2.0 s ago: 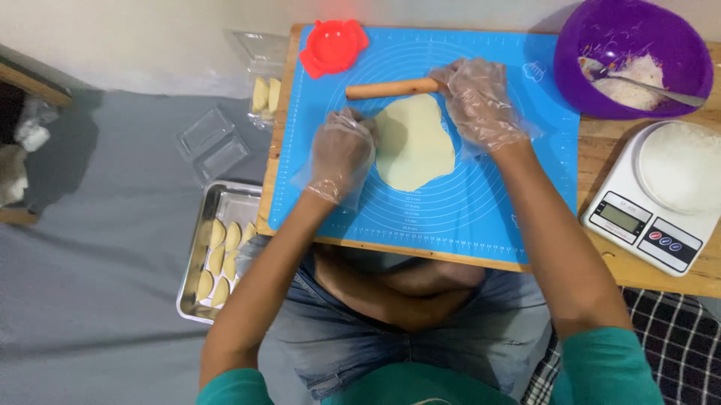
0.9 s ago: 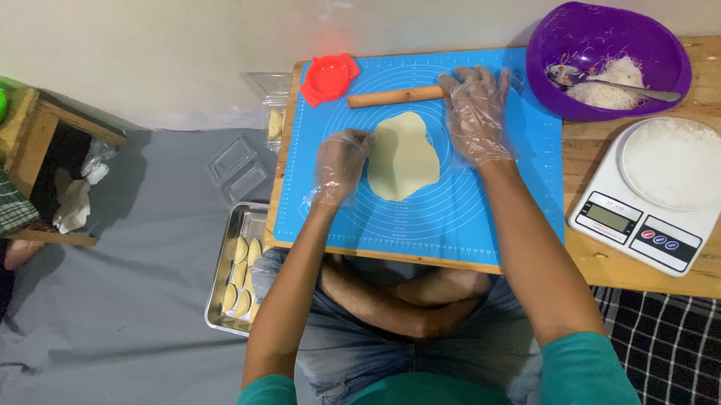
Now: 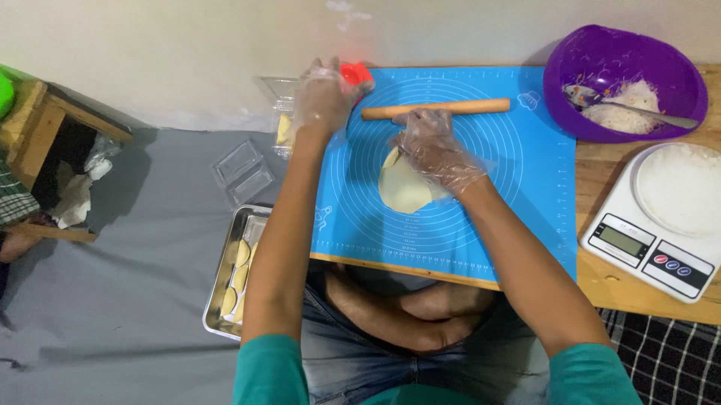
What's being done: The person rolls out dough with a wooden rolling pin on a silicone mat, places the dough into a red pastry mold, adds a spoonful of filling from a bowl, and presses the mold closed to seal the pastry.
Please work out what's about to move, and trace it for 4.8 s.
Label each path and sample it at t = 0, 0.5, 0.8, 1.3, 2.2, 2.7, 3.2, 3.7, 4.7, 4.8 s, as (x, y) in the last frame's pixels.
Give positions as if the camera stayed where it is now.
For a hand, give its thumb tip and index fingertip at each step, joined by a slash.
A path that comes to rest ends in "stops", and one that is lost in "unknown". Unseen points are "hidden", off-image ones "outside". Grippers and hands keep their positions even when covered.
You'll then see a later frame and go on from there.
flat sheet of dough: (410, 178) (409, 177) (410, 179) (412, 180) (410, 179) (416, 175) (418, 192) (367, 218) (351, 214) (353, 212)
red pastry mold: (350, 81) (343, 79) (341, 184) (356, 210) (363, 240) stops
left hand: (372, 82)/(335, 61) (363, 91)/(334, 57) (365, 187)/(324, 171) (375, 239)/(346, 193) (391, 150)/(397, 149) (405, 153)/(407, 156) (397, 192)/(404, 183) (348, 223)/(343, 205) (320, 203)/(319, 195) (321, 199)/(320, 192)
right hand: (399, 146)/(394, 149) (402, 143)/(392, 152) (400, 144)/(395, 148) (402, 149)/(396, 147) (404, 155)/(409, 150) (434, 139)/(422, 143) (434, 178)/(429, 181) (376, 226)/(369, 215) (355, 189)/(350, 188) (357, 186)/(355, 186)

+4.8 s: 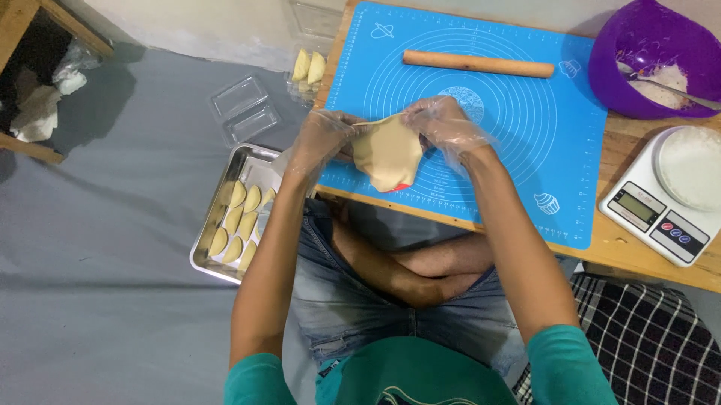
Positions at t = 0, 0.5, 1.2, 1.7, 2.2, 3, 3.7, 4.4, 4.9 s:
flat sheet of dough: (388, 152) (385, 151) (386, 151) (391, 150) (390, 150) (391, 151) (392, 155) (396, 162) (418, 177)
red pastry mold: (399, 186) (399, 186) (399, 186) (399, 186) (399, 186) (399, 186) (394, 158) (397, 165) (418, 179)
left hand: (370, 126)/(364, 121) (378, 127)/(366, 126) (376, 127)/(365, 128) (379, 124)/(368, 125) (377, 119)/(362, 126) (380, 125)/(363, 136) (374, 120)/(364, 125) (373, 137)/(364, 142) (377, 123)/(394, 152)
right hand: (405, 119)/(400, 121) (404, 120)/(406, 122) (409, 118)/(409, 118) (415, 117)/(416, 119) (413, 116)/(414, 120) (419, 121)/(424, 131) (419, 144)/(422, 147) (412, 151)/(433, 136) (433, 162)/(443, 143)

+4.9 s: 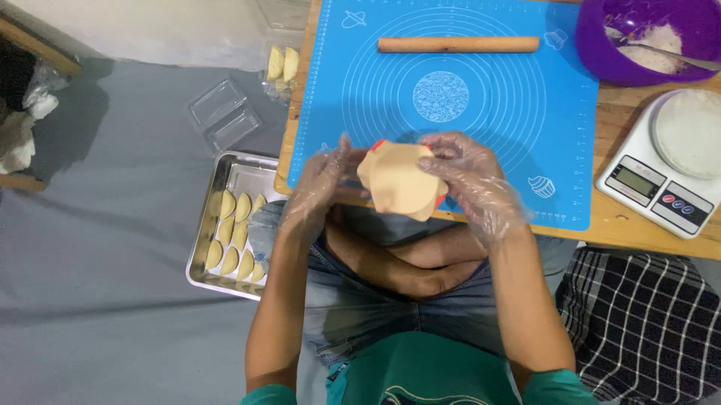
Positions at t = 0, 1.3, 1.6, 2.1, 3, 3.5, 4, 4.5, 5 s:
flat sheet of dough: (401, 179) (521, 157) (502, 160) (497, 161) stops
red pastry mold: (402, 180) (569, 150) (530, 156) (519, 156) (528, 149) (516, 150) (516, 150) (511, 151) (519, 150)
left hand: (349, 129)/(374, 154) (510, 123)/(509, 152) (478, 133)/(479, 156) (470, 138)/(471, 157) (476, 135)/(476, 150) (463, 141)/(465, 153) (463, 140)/(466, 149) (456, 140)/(459, 147) (466, 130)/(471, 143)
right hand: (415, 162)/(425, 139) (489, 199)/(506, 153) (481, 196)/(495, 154) (483, 185)/(497, 154) (489, 179)/(511, 144) (496, 179)/(516, 148) (504, 183)/(530, 151) (492, 192)/(518, 157) (573, 243)/(698, 156)

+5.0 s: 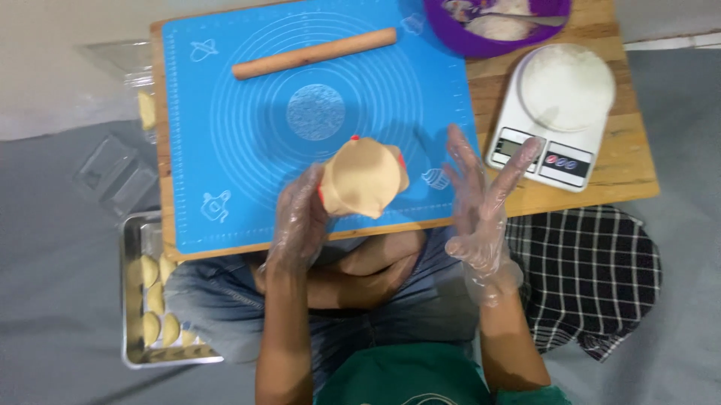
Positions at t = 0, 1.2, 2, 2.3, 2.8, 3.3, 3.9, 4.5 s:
flat sheet of dough: (363, 178) (356, 176) (353, 189) (352, 189) (355, 191) (352, 192) (355, 195) (361, 194)
red pastry mold: (362, 179) (356, 177) (353, 189) (353, 189) (357, 192) (355, 191) (357, 195) (361, 194)
left hand: (321, 159)/(336, 167) (312, 161)/(334, 168) (311, 167)/(341, 173) (312, 167)/(337, 184) (316, 167)/(339, 186) (316, 167)/(343, 182) (322, 170)/(331, 198) (328, 168)/(346, 188)
right hand: (440, 261)/(530, 142) (423, 232)/(429, 222) (368, 253)/(364, 202) (363, 258)/(353, 207) (361, 260)/(353, 200) (356, 256)/(341, 202) (357, 249)/(345, 190) (361, 247)/(356, 182)

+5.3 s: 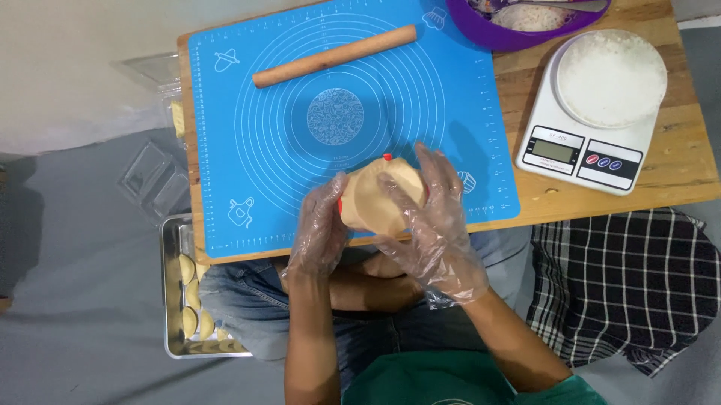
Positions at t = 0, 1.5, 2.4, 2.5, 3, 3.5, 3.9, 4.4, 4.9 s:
flat sheet of dough: (382, 197) (376, 189) (377, 205) (379, 208) (377, 213) stops
red pastry mold: (382, 198) (375, 190) (378, 205) (380, 208) (380, 213) (377, 214) stops
left hand: (345, 174)/(370, 187) (343, 163)/(356, 186) (345, 165)/(353, 199) (342, 169)/(355, 197) (341, 179)/(354, 207) (342, 181)/(352, 208) (344, 181)/(341, 217) (342, 183)/(339, 220) (343, 184)/(350, 216)
right hand: (375, 242)/(383, 176) (382, 229)/(404, 178) (397, 275)/(391, 224) (401, 290)/(387, 234) (392, 282)/(372, 232) (385, 282)/(363, 226) (385, 279)/(364, 227) (386, 278)/(368, 213) (381, 271)/(365, 210)

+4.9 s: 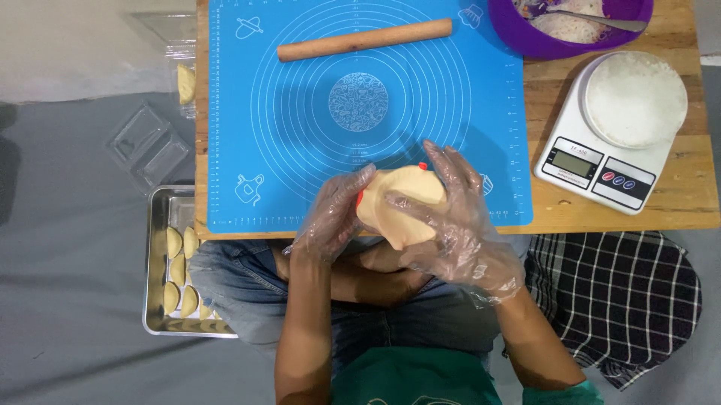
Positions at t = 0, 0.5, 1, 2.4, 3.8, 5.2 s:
left hand: (372, 168)/(373, 202) (372, 166)/(361, 204) (373, 167)/(372, 197) (370, 164)/(391, 179) (368, 163)/(392, 182) (370, 163)/(378, 194)
right hand: (403, 260)/(391, 197) (408, 245)/(406, 181) (409, 246)/(406, 185) (416, 236)/(428, 179) (418, 265)/(412, 216) (401, 253)/(393, 204)

